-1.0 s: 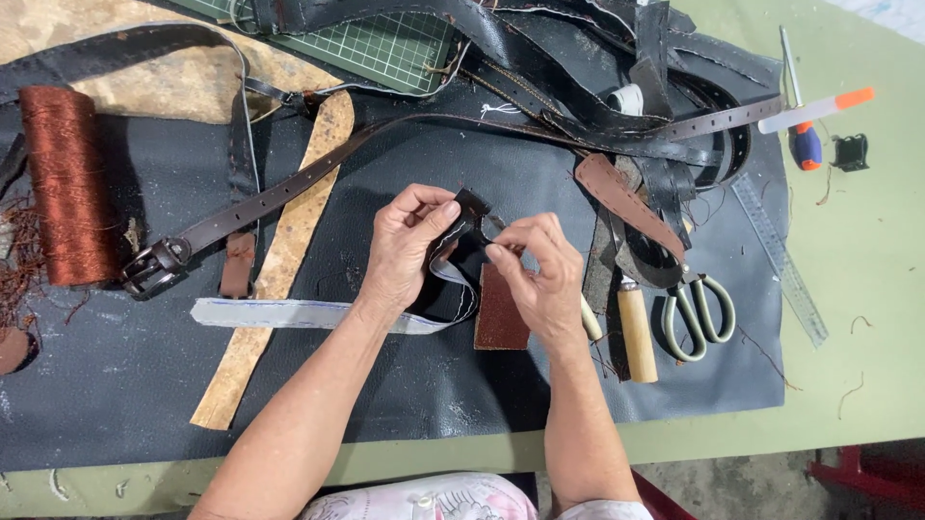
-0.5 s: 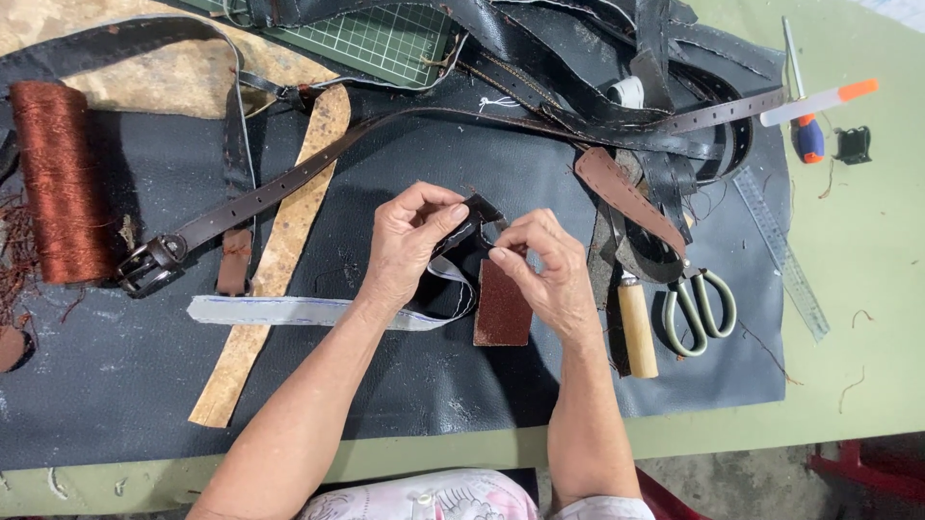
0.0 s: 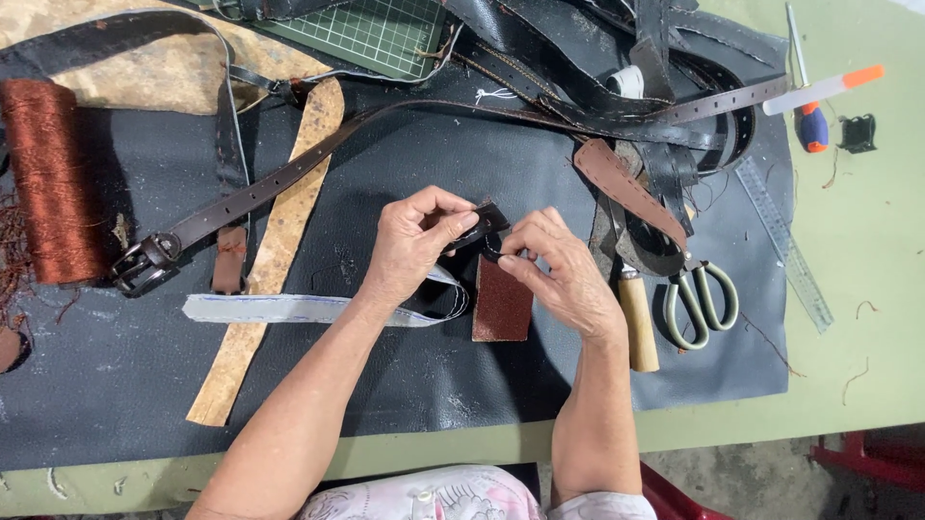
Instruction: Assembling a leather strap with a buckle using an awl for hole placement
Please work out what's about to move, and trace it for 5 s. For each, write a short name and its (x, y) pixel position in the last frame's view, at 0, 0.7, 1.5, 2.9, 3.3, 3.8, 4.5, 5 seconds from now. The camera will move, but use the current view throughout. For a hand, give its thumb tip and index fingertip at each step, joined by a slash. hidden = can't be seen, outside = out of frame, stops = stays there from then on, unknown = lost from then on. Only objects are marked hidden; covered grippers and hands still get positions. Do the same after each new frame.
black leather strap with grey backing: (416, 318) (412, 319) (414, 319) (424, 318) (422, 320) (421, 320) (419, 319) (450, 315)
small black leather strip: (493, 243) (487, 215) (487, 218) (489, 220) (485, 215) (506, 215) (526, 208) (509, 247)
left hand: (475, 219)/(472, 210) (464, 205)/(456, 197) (473, 213)/(463, 207) (469, 212)/(466, 200) (472, 213)/(467, 193) (460, 203)/(454, 182) (455, 202)/(438, 180) (478, 224)/(473, 236)
right hand: (498, 257)/(499, 259) (502, 219)/(497, 220) (499, 220)/(493, 218) (506, 211)/(493, 210) (492, 222)/(490, 215) (516, 220)/(510, 229) (534, 216)/(534, 222) (512, 225)/(511, 238)

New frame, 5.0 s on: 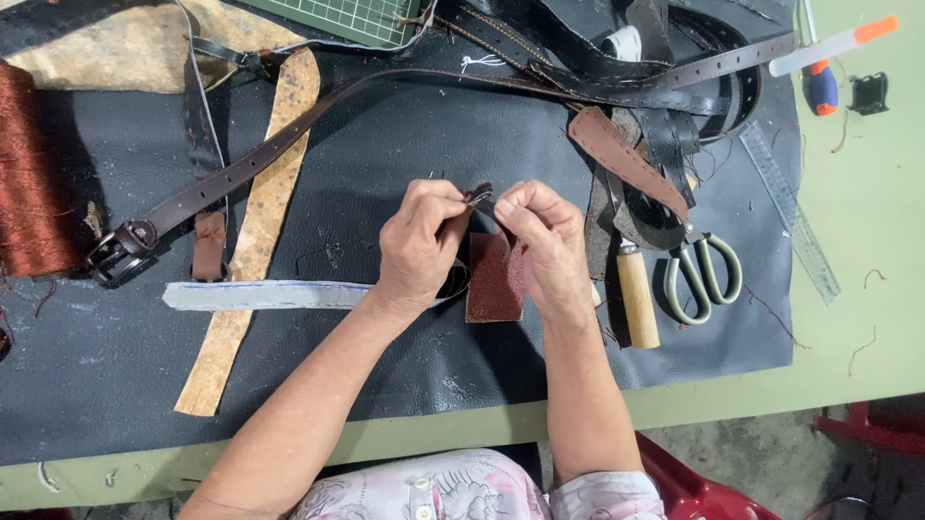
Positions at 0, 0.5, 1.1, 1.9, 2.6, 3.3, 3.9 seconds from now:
black leather strap with grey backing: (441, 296) (360, 296) (358, 297) (358, 297) (421, 300) (483, 280) (514, 277)
small black leather strip: (500, 224) (493, 219) (515, 229) (513, 232) (482, 195) hidden hidden
left hand: (467, 200)/(462, 213) (476, 212)/(482, 217) (479, 218)/(486, 223) (481, 220)/(490, 227) (468, 194)/(468, 173) (507, 212)/(501, 163) (524, 213)/(521, 181)
right hand: (503, 200)/(502, 214) (496, 198)/(503, 216) (507, 204)/(504, 221) (504, 204)/(506, 223) (522, 178)/(500, 160) (547, 195)/(535, 186) (562, 215)/(595, 183)

